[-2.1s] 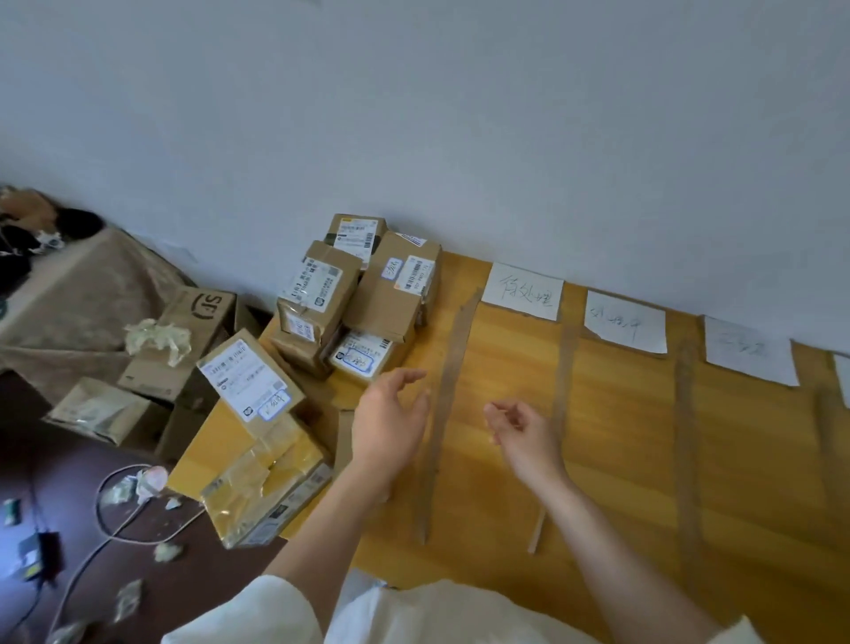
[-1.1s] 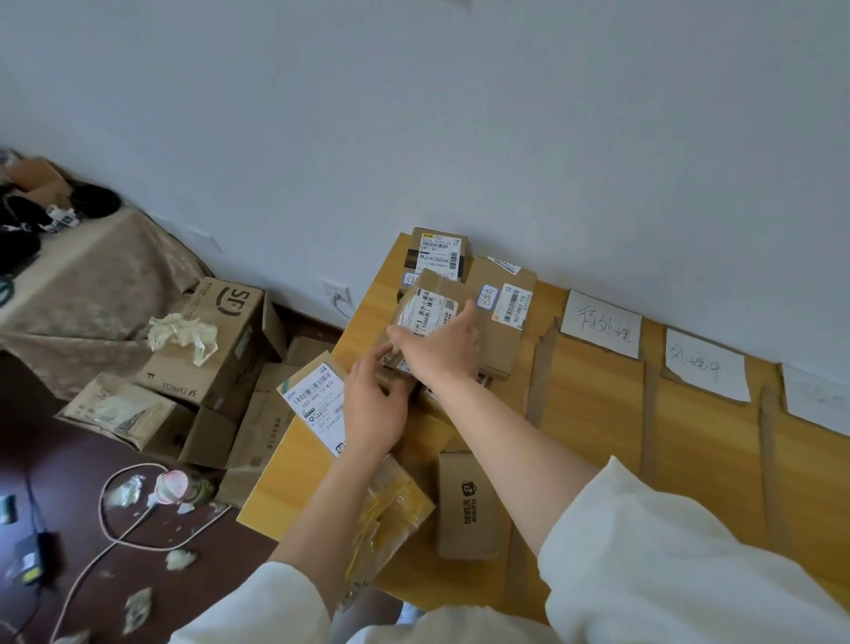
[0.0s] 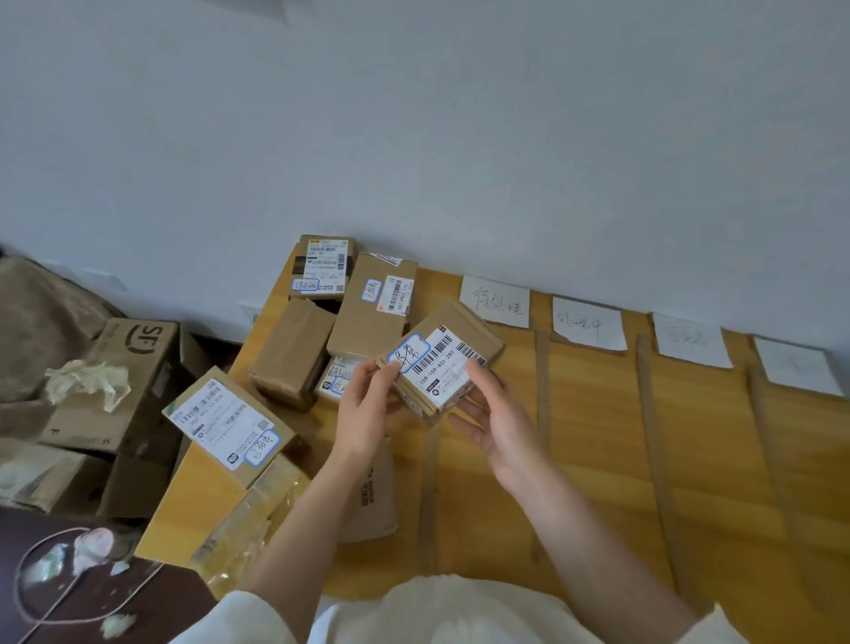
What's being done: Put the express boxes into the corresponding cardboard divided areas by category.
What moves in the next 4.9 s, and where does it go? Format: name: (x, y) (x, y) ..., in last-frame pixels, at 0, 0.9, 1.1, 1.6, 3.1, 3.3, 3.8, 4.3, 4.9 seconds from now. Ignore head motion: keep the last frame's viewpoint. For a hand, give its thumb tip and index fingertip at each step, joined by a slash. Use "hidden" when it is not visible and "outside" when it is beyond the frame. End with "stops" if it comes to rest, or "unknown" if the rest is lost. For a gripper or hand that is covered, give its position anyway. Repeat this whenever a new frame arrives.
small cardboard box with barcode labels: (441, 356) (578, 399) (641, 412) (816, 444) (811, 414) stops
left hand: (396, 368)/(401, 377) (558, 384)/(562, 388) (615, 399)/(591, 384) (676, 450)/(649, 428) (668, 461)/(640, 444) (668, 455)/(644, 441) (572, 451)/(557, 435) (391, 450)/(388, 437) (306, 490)/(301, 457)
right hand: (464, 368)/(460, 364) (603, 417)/(595, 413) (678, 427)/(669, 424) outside/(837, 454) (837, 428)/(812, 444) (770, 432)/(760, 438) (605, 436)/(602, 453) (413, 471)/(424, 460) (326, 514)/(384, 425)

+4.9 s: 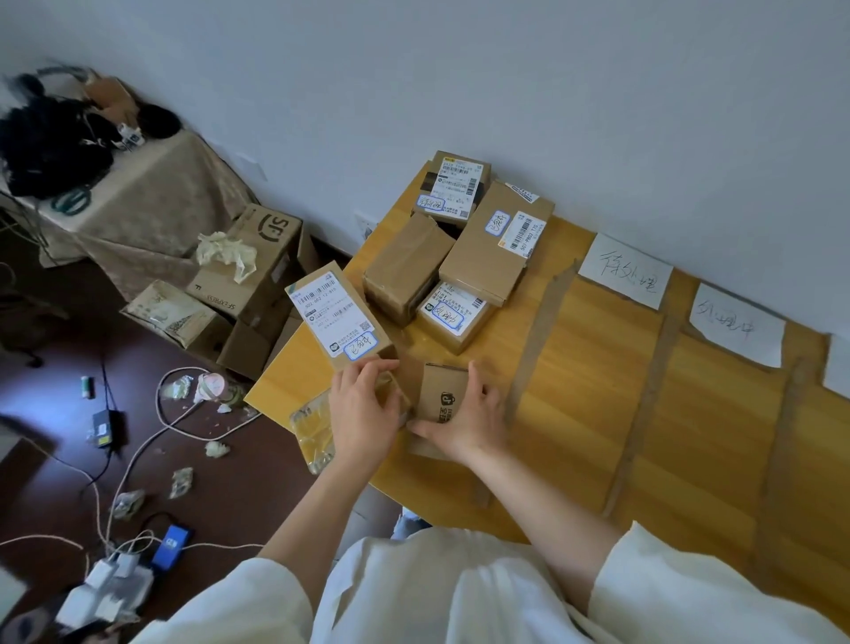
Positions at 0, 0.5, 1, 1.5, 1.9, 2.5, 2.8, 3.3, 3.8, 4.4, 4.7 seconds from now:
small cardboard box with black handwriting: (445, 405) (493, 381) (584, 384) (592, 387) (592, 395) (636, 386) (641, 441) (689, 445) outside outside outside
left hand: (392, 395)/(395, 365) (413, 386)/(411, 357) (510, 356)/(508, 331) (548, 352)/(542, 329) (553, 358)/(564, 341) (589, 376)/(567, 369) (606, 381)/(596, 382) (608, 365)/(627, 388) (746, 459)/(724, 447) (837, 543)/(802, 520) (823, 537)/(793, 517)
right hand: (405, 422)/(475, 361) (495, 385)/(548, 351) (631, 387)/(590, 373) (633, 378)/(588, 384) (611, 380)/(574, 382) (654, 395)/(639, 391) (640, 429)/(624, 411) (692, 443)/(649, 430) outside outside outside

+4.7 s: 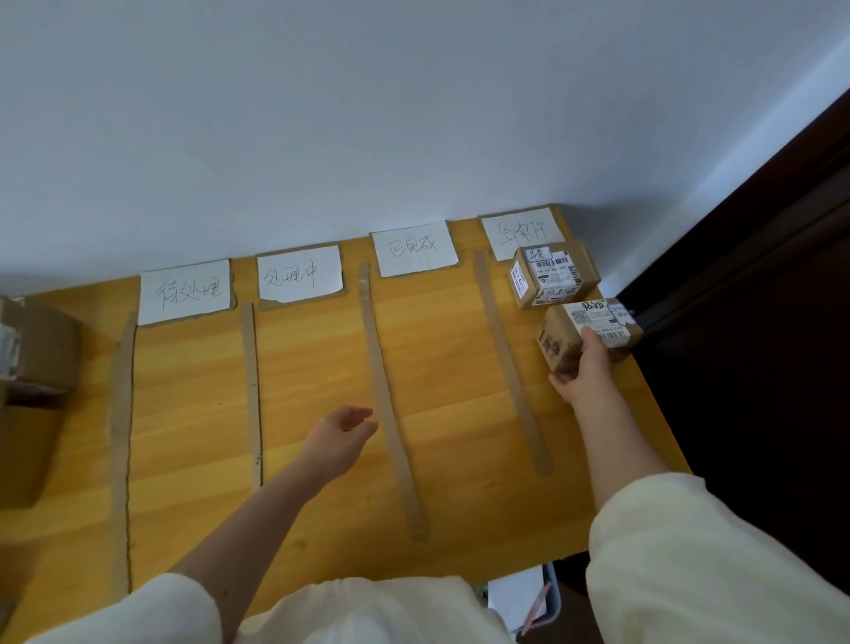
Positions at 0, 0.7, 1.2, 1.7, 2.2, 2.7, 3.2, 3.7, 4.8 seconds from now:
cardboard box wrapped in yellowish tape: outside outside outside outside outside outside outside outside (48, 490)
left hand: (374, 417)/(369, 411) (348, 426)/(347, 419) (224, 455)/(222, 442) outside outside outside outside outside outside
right hand: (582, 327)/(579, 344) (542, 346)/(546, 357) (312, 401)/(307, 411) (24, 527)/(16, 539) outside outside outside outside/(28, 459) outside/(11, 381)

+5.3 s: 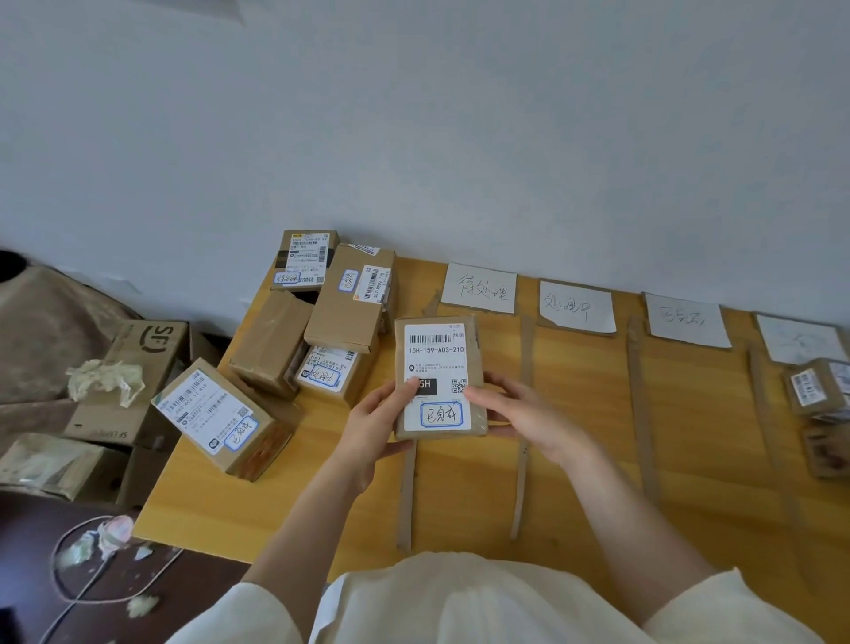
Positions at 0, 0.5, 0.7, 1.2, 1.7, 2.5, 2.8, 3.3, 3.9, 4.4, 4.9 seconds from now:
cardboard box wrapped in yellowish tape: (440, 376) (475, 381) (520, 383) (704, 394) (729, 379) (724, 370) stops
long cardboard box with red-printed tape: (223, 418) (223, 418) (223, 418) (223, 418) (223, 418) (223, 418) (223, 418) (223, 418) (230, 414) (235, 417) (243, 416)
left hand: (418, 383)/(407, 386) (457, 383)/(454, 393) (505, 378)/(492, 388) (604, 410)/(586, 409) (622, 424)/(601, 423) (553, 432)/(541, 423) (449, 439)/(444, 432) (268, 487)/(267, 480) (231, 495)/(220, 481) (216, 493)/(214, 480) (192, 433)/(198, 438)
right hand: (460, 393)/(465, 377) (503, 402)/(504, 384) (549, 404)/(547, 388) (714, 408)/(699, 421) (723, 373)/(715, 396) (633, 405)/(634, 412) (514, 412)/(514, 424) (299, 441)/(316, 425) (205, 468)/(259, 390) (202, 470)/(254, 393) (210, 468)/(251, 407)

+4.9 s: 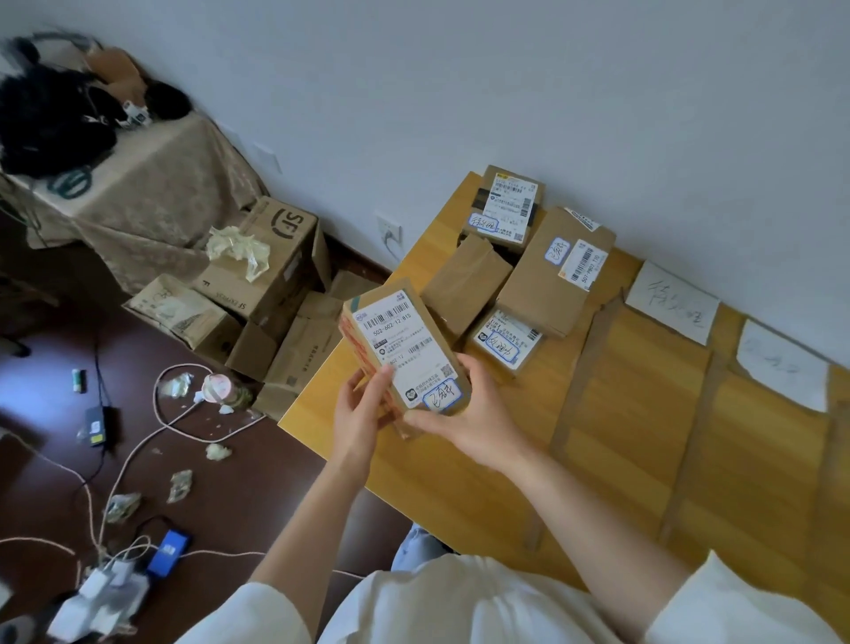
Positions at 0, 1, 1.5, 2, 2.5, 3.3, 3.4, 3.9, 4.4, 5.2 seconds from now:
long cardboard box with red-printed tape: (404, 353) (575, 366) (714, 443) outside outside outside stops
left hand: (390, 369)/(375, 367) (531, 406)/(531, 400) (637, 474)/(634, 462) (741, 560)/(737, 531) (756, 577)/(747, 543) (757, 567)/(748, 537) (749, 547)/(737, 517) (579, 450)/(567, 428) (483, 417)/(467, 381) (485, 408)/(467, 377)
right hand: (408, 416)/(445, 361) (644, 410)/(615, 405) (838, 508)/(778, 481) outside outside outside (849, 565)/(835, 565) (654, 417)/(649, 422) (570, 331)/(570, 337) (572, 300)/(573, 302)

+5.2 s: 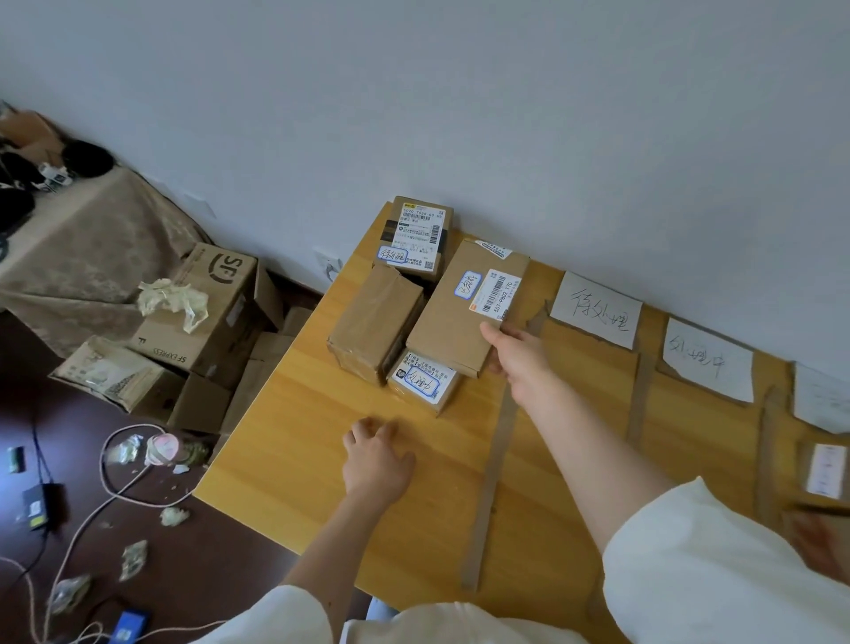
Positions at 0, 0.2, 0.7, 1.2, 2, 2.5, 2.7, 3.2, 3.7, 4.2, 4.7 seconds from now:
flat cardboard mailer box: (467, 305) (486, 318) (554, 345) (637, 408) outside outside outside outside outside outside hidden
left hand: (409, 447)/(392, 415) (410, 448)/(393, 416) (416, 464)/(403, 430) (463, 480)/(452, 446) (617, 548)/(610, 509) (627, 551)/(615, 513) (626, 553)/(613, 516) (618, 560)/(604, 524) (597, 535)/(588, 509) (494, 486)/(489, 470) (405, 447)/(390, 414)
right hand: (480, 325)/(486, 326) (499, 342)/(499, 343) (520, 393)/(530, 373) (602, 444)/(610, 427) outside outside outside outside (755, 579)/(756, 587) (587, 469)/(584, 471) (470, 390)/(495, 363)

